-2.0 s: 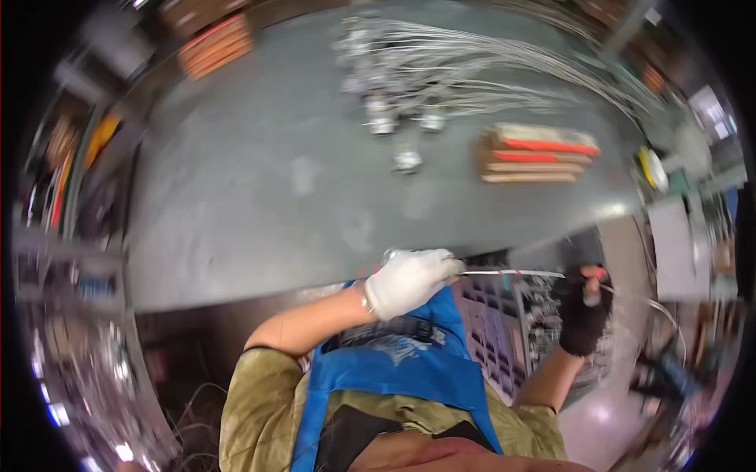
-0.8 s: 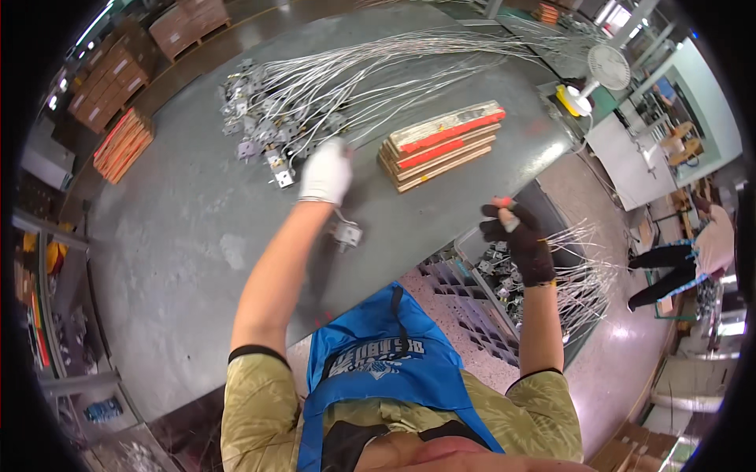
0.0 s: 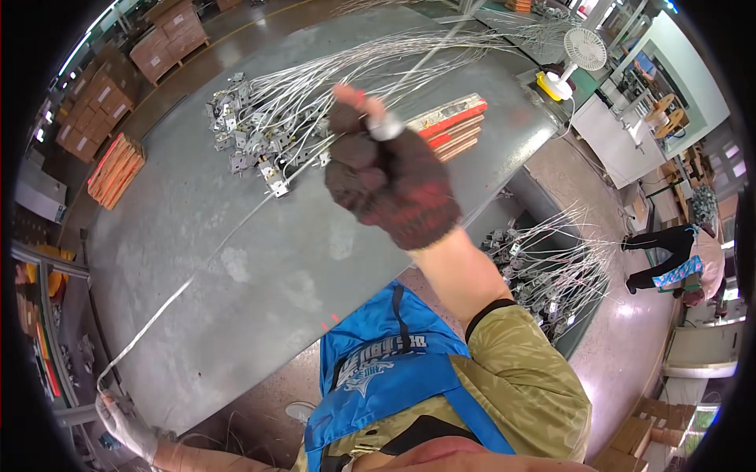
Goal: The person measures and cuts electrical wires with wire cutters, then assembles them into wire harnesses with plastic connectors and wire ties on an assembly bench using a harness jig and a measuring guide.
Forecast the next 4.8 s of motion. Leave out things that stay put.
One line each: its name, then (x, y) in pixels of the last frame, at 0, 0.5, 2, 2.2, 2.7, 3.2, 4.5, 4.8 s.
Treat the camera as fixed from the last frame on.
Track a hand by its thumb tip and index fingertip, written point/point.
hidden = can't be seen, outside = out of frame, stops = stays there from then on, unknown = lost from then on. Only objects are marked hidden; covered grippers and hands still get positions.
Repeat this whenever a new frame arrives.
metal thermostat with long wire: (248, 217) (391, 242) (385, 281) (384, 281) (374, 284) (372, 286) (369, 293) (370, 293)
small red tape strip: hidden hidden hidden hidden (364, 316) (343, 317) stops
left hand: (106, 396)/(102, 388) (295, 319)/(291, 315) (320, 336)/(317, 334) (321, 335)/(318, 333) (324, 336)/(320, 332) (324, 338)/(320, 334) (322, 341)/(323, 334) (325, 340)/(325, 330)
right hand: (374, 106)/(347, 101) (521, 137)/(514, 140) (522, 147)/(525, 140) (522, 144)/(527, 138) (361, 321)/(366, 333) (343, 320)/(340, 331) (333, 332)/(331, 343) (331, 334)/(335, 348)

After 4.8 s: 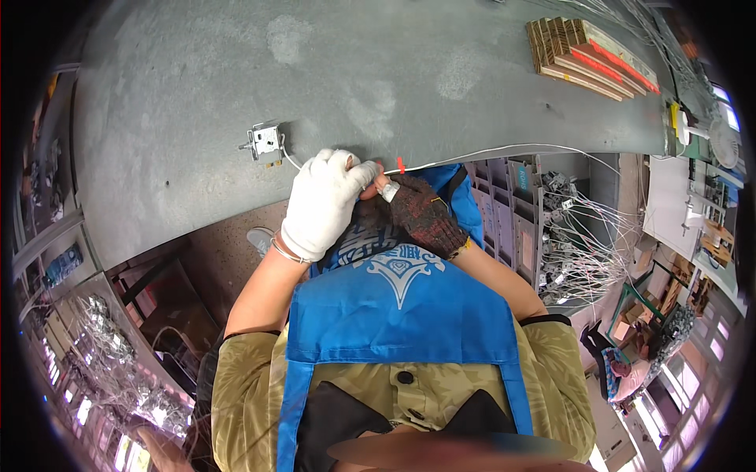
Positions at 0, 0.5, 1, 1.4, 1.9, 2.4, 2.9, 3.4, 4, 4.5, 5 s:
metal thermostat with long wire: (455, 158) (470, 186) (487, 177) (494, 189) (506, 206) (509, 151) (566, 176) (577, 224) hidden hidden hidden
metal thermostat with long wire: hidden hidden hidden hidden hidden hidden hidden hidden outside (420, 6) outside
small red tape strip: (400, 165) (410, 190) (426, 179) (420, 190) (446, 162) (467, 140) hidden hidden hidden hidden hidden
left hand: (362, 186)/(369, 172) (360, 193)/(371, 187) (395, 184)/(416, 161) (398, 199)/(424, 192) (373, 200)/(397, 190) (393, 133)/(402, 125) (420, 152)/(434, 149) (579, 228)/(602, 223) outside (315, 136)/(312, 131) (142, 182)/(139, 171)
right hand: (375, 182)/(366, 200) (622, 175)/(610, 144) (654, 174)/(646, 154) (671, 185)/(662, 176) (701, 244)/(697, 235) (653, 188)/(648, 182) (657, 202)/(653, 195) (617, 235)/(620, 233) (607, 197)/(603, 190) (512, 7)/(471, 6) unknown

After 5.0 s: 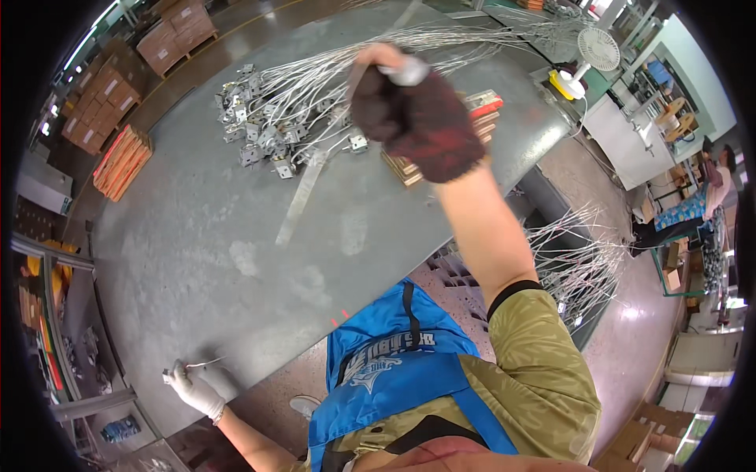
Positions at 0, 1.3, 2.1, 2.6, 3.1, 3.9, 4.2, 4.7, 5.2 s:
metal thermostat with long wire: (295, 206) (433, 230) (419, 260) (397, 278) (411, 278) (401, 280) (396, 285) (408, 277) (409, 270)
left hand: (184, 368)/(180, 360) (387, 268)/(386, 263) (320, 317)/(320, 311) (315, 322)/(308, 317) (330, 327)/(327, 322) (331, 332)/(327, 325) (331, 331)/(329, 326) (328, 331)/(325, 329) (325, 334)/(322, 330)
right hand: (386, 60)/(380, 72) (491, 174)/(504, 158) (501, 167)/(517, 161) (511, 168)/(516, 158) (509, 169)/(514, 161) (511, 170)/(517, 166) (513, 164)/(524, 153) (507, 168)/(516, 168) (460, 127)/(455, 139)

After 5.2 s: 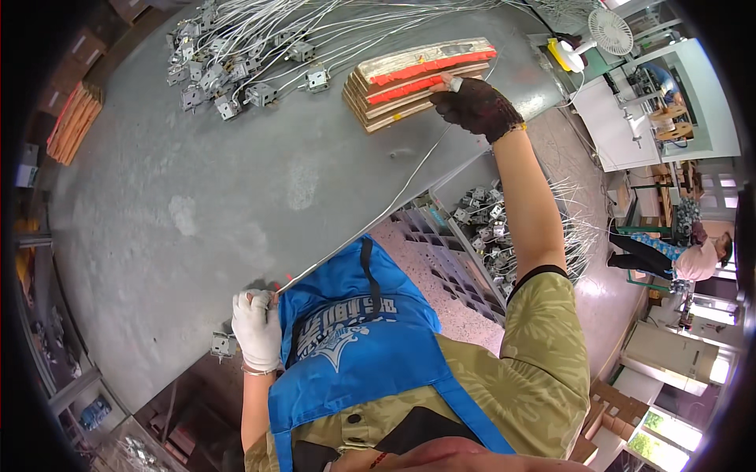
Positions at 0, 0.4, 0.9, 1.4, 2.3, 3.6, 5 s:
metal thermostat with long wire: (366, 228) (366, 230) (347, 242) (343, 249) (341, 252) (355, 260) (387, 259)
small red tape strip: hidden (441, 80) (324, 274) (300, 273) (302, 272) (314, 272) (338, 260)
left hand: (273, 298)/(268, 295) (274, 297)/(269, 295) (277, 296)/(276, 291) (282, 295)/(278, 291) (281, 299)/(280, 290) (282, 291)/(285, 283) (309, 286)/(323, 259)
right hand: (441, 73)/(433, 86) (441, 76)/(443, 84) (324, 286)/(324, 287) (304, 276)/(304, 283) (299, 296)/(301, 296) (503, 167)/(478, 143) (633, 162)/(619, 162)

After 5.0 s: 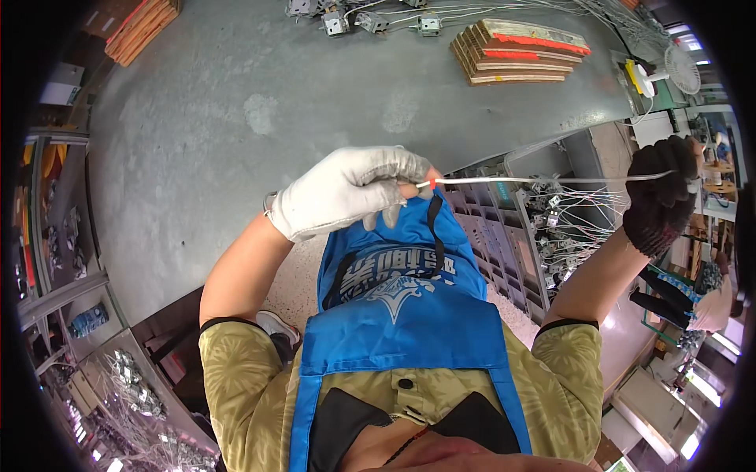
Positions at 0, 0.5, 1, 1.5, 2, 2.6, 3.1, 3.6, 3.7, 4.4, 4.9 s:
metal thermostat with long wire: (502, 179) (510, 188) (492, 132) (590, 180) hidden hidden hidden hidden hidden hidden hidden
metal thermostat with long wire: hidden hidden hidden hidden hidden (449, 3) (333, 55) (452, 160) (458, 168) (458, 178) (435, 177)
small red tape strip: (433, 182) (437, 189) (439, 149) hidden hidden hidden hidden hidden hidden hidden hidden
left hand: (405, 195)/(422, 175) (414, 196)/(439, 185) (402, 168)/(422, 143) (518, 195)/(539, 180) (412, 75)/(416, 64) (388, 20)/(384, 13) (158, 246)/(157, 233) (274, 194)/(278, 183) (288, 200)/(299, 189) (351, 201)/(357, 192) (355, 195)/(353, 191)
right hand: (697, 160)/(689, 153) (703, 160)/(687, 160) (661, 133)/(650, 116) (680, 185)/(669, 185) (598, 211)/(599, 202) (615, 149)/(604, 140) outside (592, 105)/(592, 102) (579, 114)/(583, 111) (574, 118)/(574, 121) (586, 119)/(589, 116)

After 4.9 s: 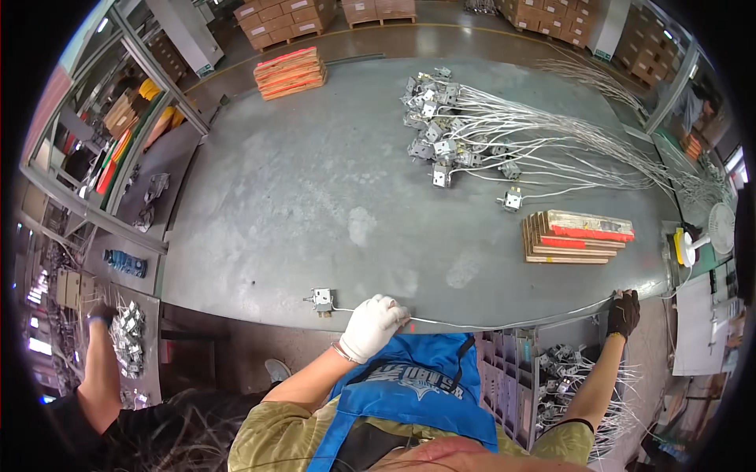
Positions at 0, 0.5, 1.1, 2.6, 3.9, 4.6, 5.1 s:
metal thermostat with long wire: (472, 327) (468, 334) (469, 337) (459, 334) stops
left hand: (405, 321)/(404, 317) (392, 329)/(391, 325) (388, 334)/(389, 328) stops
right hand: (622, 296)/(626, 293) (624, 289)/(630, 288) (624, 290)/(632, 291) (413, 335)/(402, 338) (421, 340)/(414, 343) (412, 346)/(406, 349) (405, 348)/(399, 334)

